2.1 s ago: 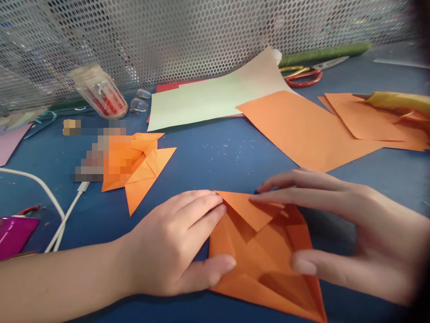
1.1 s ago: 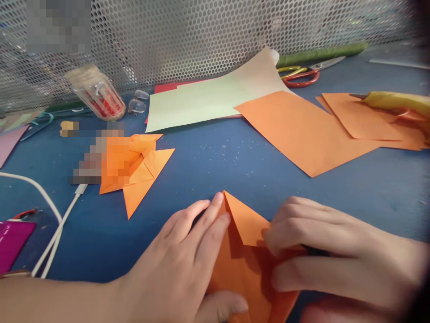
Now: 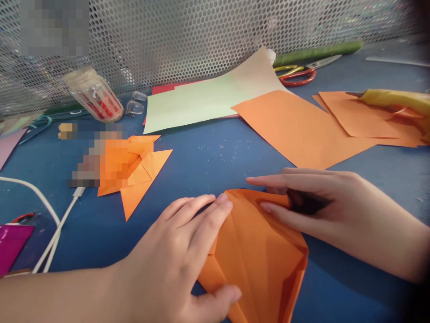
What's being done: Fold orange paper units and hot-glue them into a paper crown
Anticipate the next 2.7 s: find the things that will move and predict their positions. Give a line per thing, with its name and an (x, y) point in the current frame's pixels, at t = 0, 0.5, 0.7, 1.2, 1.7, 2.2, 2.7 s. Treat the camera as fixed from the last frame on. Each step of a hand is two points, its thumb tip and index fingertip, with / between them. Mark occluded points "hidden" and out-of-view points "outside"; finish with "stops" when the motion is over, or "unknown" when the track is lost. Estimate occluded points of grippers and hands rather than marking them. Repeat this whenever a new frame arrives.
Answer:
left hand: (229, 270)/(232, 207) (238, 280)/(231, 214) (238, 281)/(231, 216) (236, 283)/(230, 217) (239, 292)/(237, 200) (236, 298)/(239, 200) (240, 300)/(239, 200)
right hand: (265, 200)/(244, 190) (276, 214)/(239, 211) (278, 211)/(237, 213) (282, 209)/(237, 209) (286, 220)/(247, 208) (298, 215)/(249, 210) unknown

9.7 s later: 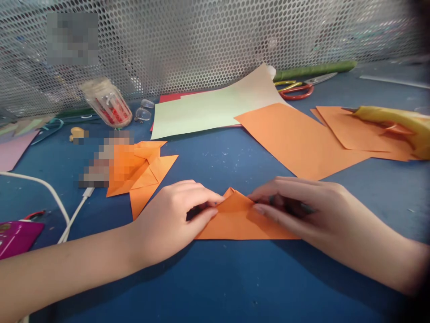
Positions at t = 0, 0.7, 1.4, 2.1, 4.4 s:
folded orange paper unit: (236, 219) (235, 218) (236, 220) (237, 220) (234, 209)
yellow hot glue gun: (395, 119) (395, 119) (395, 119) (395, 119) outside
left hand: (210, 202)/(224, 207) (216, 214)/(222, 220) (217, 218)/(214, 232) (225, 237)/(226, 239) (204, 207)/(209, 221)
right hand: (254, 205)/(251, 210) (267, 226)/(251, 233) (272, 236)/(254, 244) (268, 235)/(256, 245) (411, 98)/(397, 125)

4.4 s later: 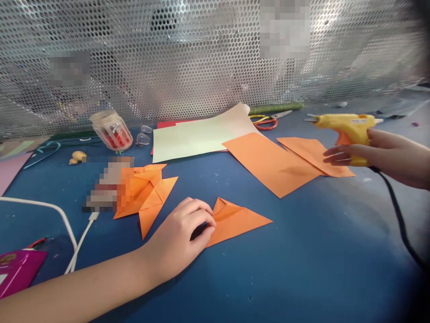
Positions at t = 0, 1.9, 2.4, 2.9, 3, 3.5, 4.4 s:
yellow hot glue gun: (348, 128) (295, 215) (285, 214) (276, 213) (272, 207) (273, 208) hidden
left hand: (207, 222)/(213, 233) (214, 229)/(204, 249) (214, 228)/(204, 249) (214, 229)/(204, 249) stops
right hand: (331, 140)/(329, 155) (283, 205)/(288, 209) unknown

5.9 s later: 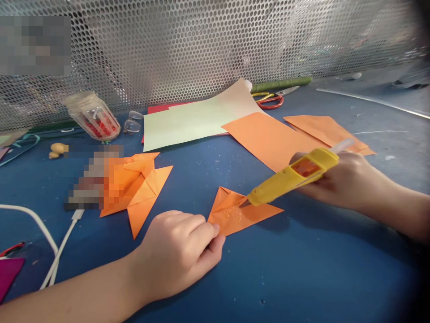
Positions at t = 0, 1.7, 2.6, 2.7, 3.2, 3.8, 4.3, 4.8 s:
yellow hot glue gun: (296, 176) (295, 172) (295, 164) (296, 155) (311, 121) (335, 125) (346, 131) (346, 131)
left hand: (218, 226)/(205, 249) (217, 224)/(205, 246) (214, 225)/(211, 241) (212, 224)/(213, 239) (212, 221)/(217, 224) (213, 221)/(218, 230) (216, 223)/(223, 234) (219, 226)/(231, 221)
right hand: (286, 176)/(300, 181) (280, 171)/(289, 174) (277, 173)/(297, 172) (274, 173)/(301, 171) (280, 148)/(323, 133) (314, 121)/(332, 117) (274, 214)/(246, 212) (279, 221)/(245, 220)

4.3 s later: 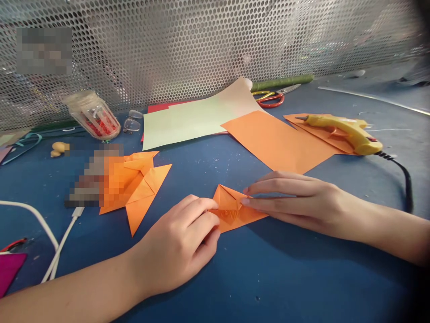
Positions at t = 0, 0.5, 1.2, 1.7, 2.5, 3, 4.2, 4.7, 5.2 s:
left hand: (211, 221)/(219, 232) (214, 224)/(227, 219) (214, 228)/(225, 223) (216, 226)/(230, 220) (216, 226)/(221, 227) (218, 227)/(222, 227) (215, 222)/(224, 232) (211, 212)/(219, 227) (220, 224)/(222, 229)
right hand: (269, 212)/(242, 210) (274, 219)/(241, 218) (267, 218)/(243, 220) (265, 218)/(237, 220) (267, 222)/(238, 226) stops

